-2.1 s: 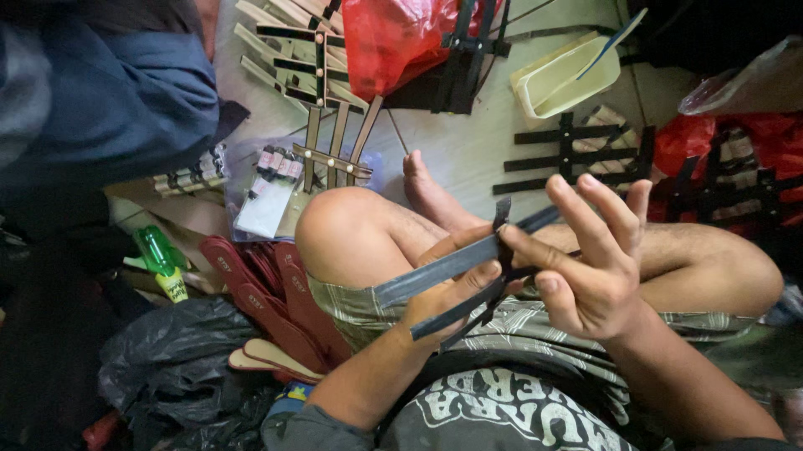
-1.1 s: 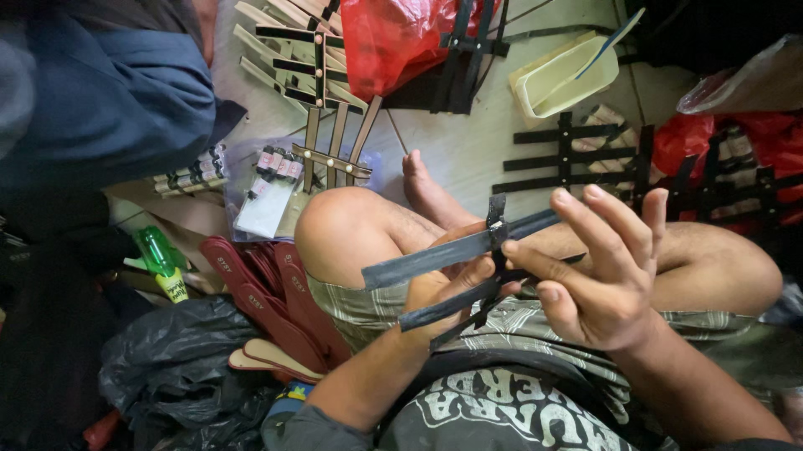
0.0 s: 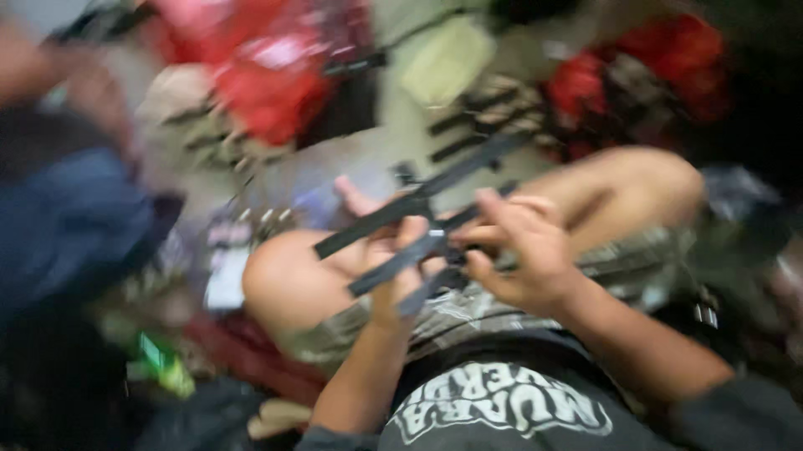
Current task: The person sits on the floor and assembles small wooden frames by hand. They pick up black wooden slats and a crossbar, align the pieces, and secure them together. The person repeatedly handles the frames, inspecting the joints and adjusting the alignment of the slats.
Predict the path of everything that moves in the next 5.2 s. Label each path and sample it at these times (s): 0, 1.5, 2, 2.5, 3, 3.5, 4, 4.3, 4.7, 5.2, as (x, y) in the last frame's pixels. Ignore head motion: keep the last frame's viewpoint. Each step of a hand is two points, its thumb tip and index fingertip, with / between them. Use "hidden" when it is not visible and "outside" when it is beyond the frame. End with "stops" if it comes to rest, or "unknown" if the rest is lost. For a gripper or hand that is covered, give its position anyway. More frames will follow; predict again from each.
black riveted strap frame: (434, 241) (776, 236) hidden hidden hidden hidden hidden hidden hidden hidden
black riveted strap frame with tan back: (267, 223) (267, 223) (267, 223) (267, 223) (259, 222) (201, 215) (316, 238) (431, 294) (443, 258) (430, 281)
left hand: (415, 217)/(418, 202) (474, 217)/(476, 200) (385, 236)/(383, 215) (229, 224)/(205, 212) (262, 252)/(213, 221) (175, 224)/(160, 209) (259, 247)/(255, 229) (418, 282)/(418, 274) (416, 245)/(428, 238) (413, 253)/(438, 237)
right hand: (471, 256)/(482, 196) (783, 258)/outside (780, 198)/outside (632, 140)/(659, 109) (547, 134)/(540, 137) (428, 116)/(416, 101) (437, 116)/(445, 117) (418, 275)/(390, 205) (441, 223)/(472, 145) (455, 269)/(426, 235)

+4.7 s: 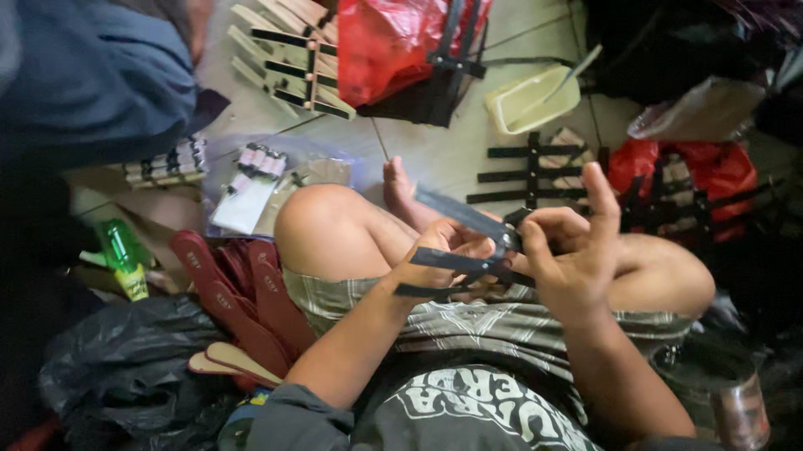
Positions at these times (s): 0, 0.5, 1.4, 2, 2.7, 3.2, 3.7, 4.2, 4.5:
black riveted strap frame with tan back: (494, 264) (481, 278) (482, 284) (475, 284) (451, 250) (473, 275) (479, 281) (468, 280) (477, 231)
left hand: (497, 240)/(502, 239) (487, 246)/(509, 242) (493, 256)/(508, 263) (484, 253)/(501, 268) (443, 226)/(457, 222) (471, 242)/(497, 226) (477, 252)/(502, 237) (463, 243)/(494, 244) (458, 216)/(465, 178)
right hand: (531, 229)/(600, 171) (557, 269)/(529, 231) (571, 267)/(544, 228) (555, 244)/(531, 219) (547, 134)/(549, 142) (557, 229)/(522, 199) (556, 230)/(520, 199) (558, 244)/(523, 213) (609, 201)/(602, 158)

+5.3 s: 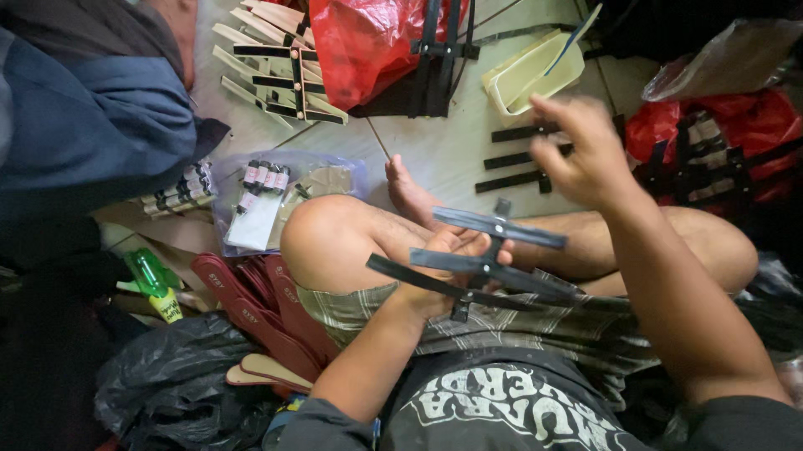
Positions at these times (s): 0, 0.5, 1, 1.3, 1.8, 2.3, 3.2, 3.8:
black riveted strap frame with tan back: (486, 267) (462, 257) (468, 280) (464, 283) (469, 289) (463, 293) (459, 249) (479, 267)
left hand: (486, 237)/(502, 237) (454, 232)/(462, 211) (471, 251)/(487, 232) (470, 254)/(486, 248) (471, 261)/(490, 245) (468, 240)/(485, 227) (440, 227)/(459, 216) (469, 255)/(472, 224)
right hand: (538, 148)/(532, 103) (524, 103)/(529, 109) (541, 247)/(497, 213) (538, 269)/(504, 224) (554, 257)/(505, 223) (568, 249)/(512, 222) (552, 130)/(538, 126) (522, 265)/(487, 228)

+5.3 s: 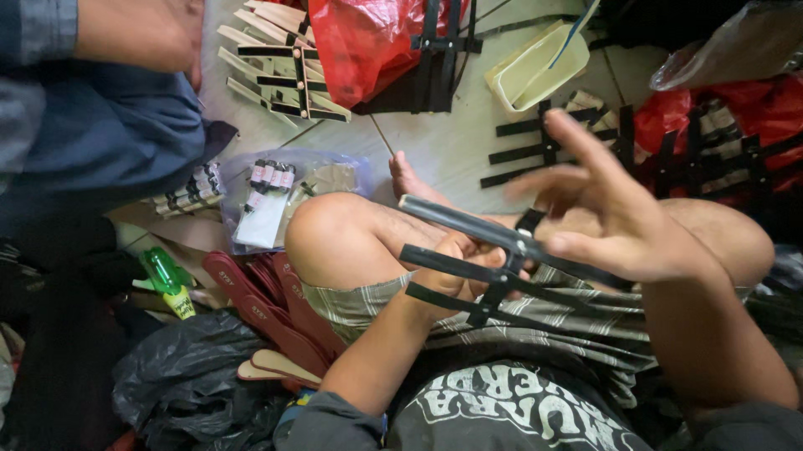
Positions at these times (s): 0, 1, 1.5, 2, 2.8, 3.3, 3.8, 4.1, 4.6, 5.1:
black riveted strap frame with tan back: (503, 278) (500, 261) (502, 262) (500, 264) (491, 266) (489, 263) (464, 305) (480, 291) (494, 287) (480, 295)
left hand: (497, 255)/(514, 241) (482, 244)/(486, 221) (475, 269)/(484, 224) (482, 249)/(486, 224) (479, 250)/(483, 225) (467, 242)/(490, 231) (500, 264)/(504, 248) (507, 264)/(514, 232) (520, 273)/(519, 244) (498, 282)/(504, 251)
right hand: (551, 243)/(555, 117) (523, 286)/(504, 233) (522, 277)/(505, 219) (517, 278)/(504, 236) (524, 281)/(502, 231) (570, 274)/(591, 202) (573, 296)/(600, 199) (746, 293)/(708, 240) (599, 308)/(560, 258) (598, 286)/(653, 190)

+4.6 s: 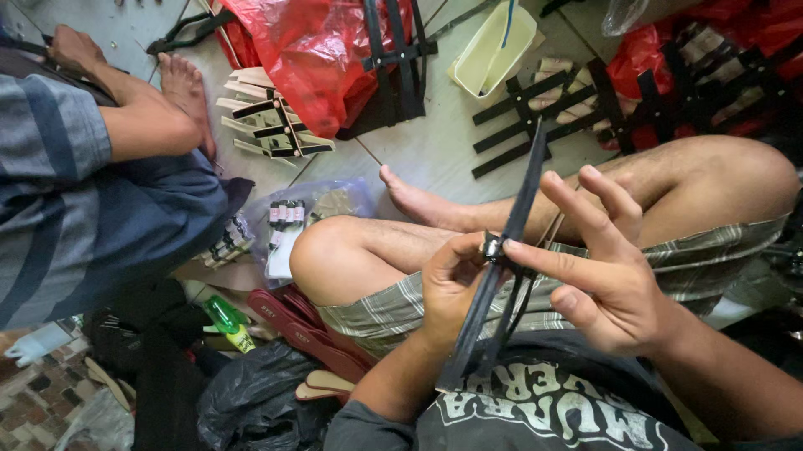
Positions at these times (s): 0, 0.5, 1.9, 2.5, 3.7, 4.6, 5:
black riveted strap frame with tan back: (504, 282) (632, 271) outside stops
left hand: (504, 267)/(496, 239) (493, 278)/(497, 246) (518, 249)/(519, 225) (662, 312)/(620, 199) (463, 248)/(439, 166) (128, 341)/(117, 340) (222, 230)/(222, 217)
right hand: (558, 294)/(517, 249) (575, 267)/(595, 162) outside (646, 218)/(738, 115) (388, 246)/(382, 197) (367, 309)/(349, 274) (386, 255)/(372, 216)

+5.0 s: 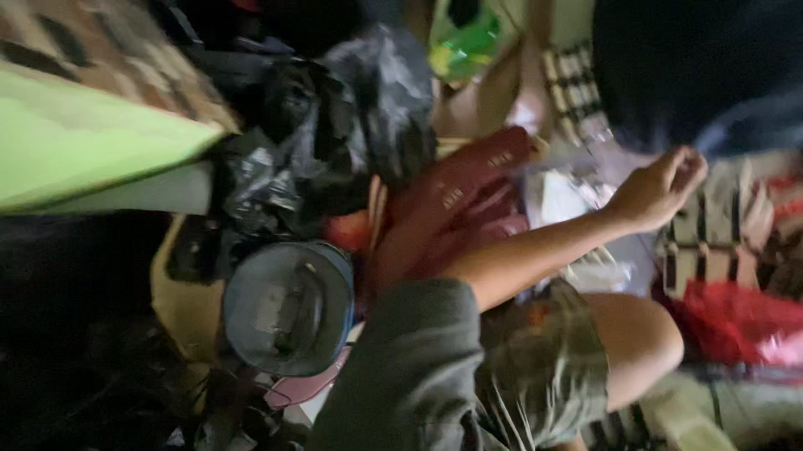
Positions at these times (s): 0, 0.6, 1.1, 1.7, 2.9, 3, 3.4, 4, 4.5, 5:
left hand: (710, 170)/(707, 161) (536, 255)/(547, 246) (555, 275)/(561, 276) (610, 318)/(613, 312) outside outside outside outside outside outside
right hand: (595, 308)/(643, 301) outside outside outside outside outside outside outside outside outside

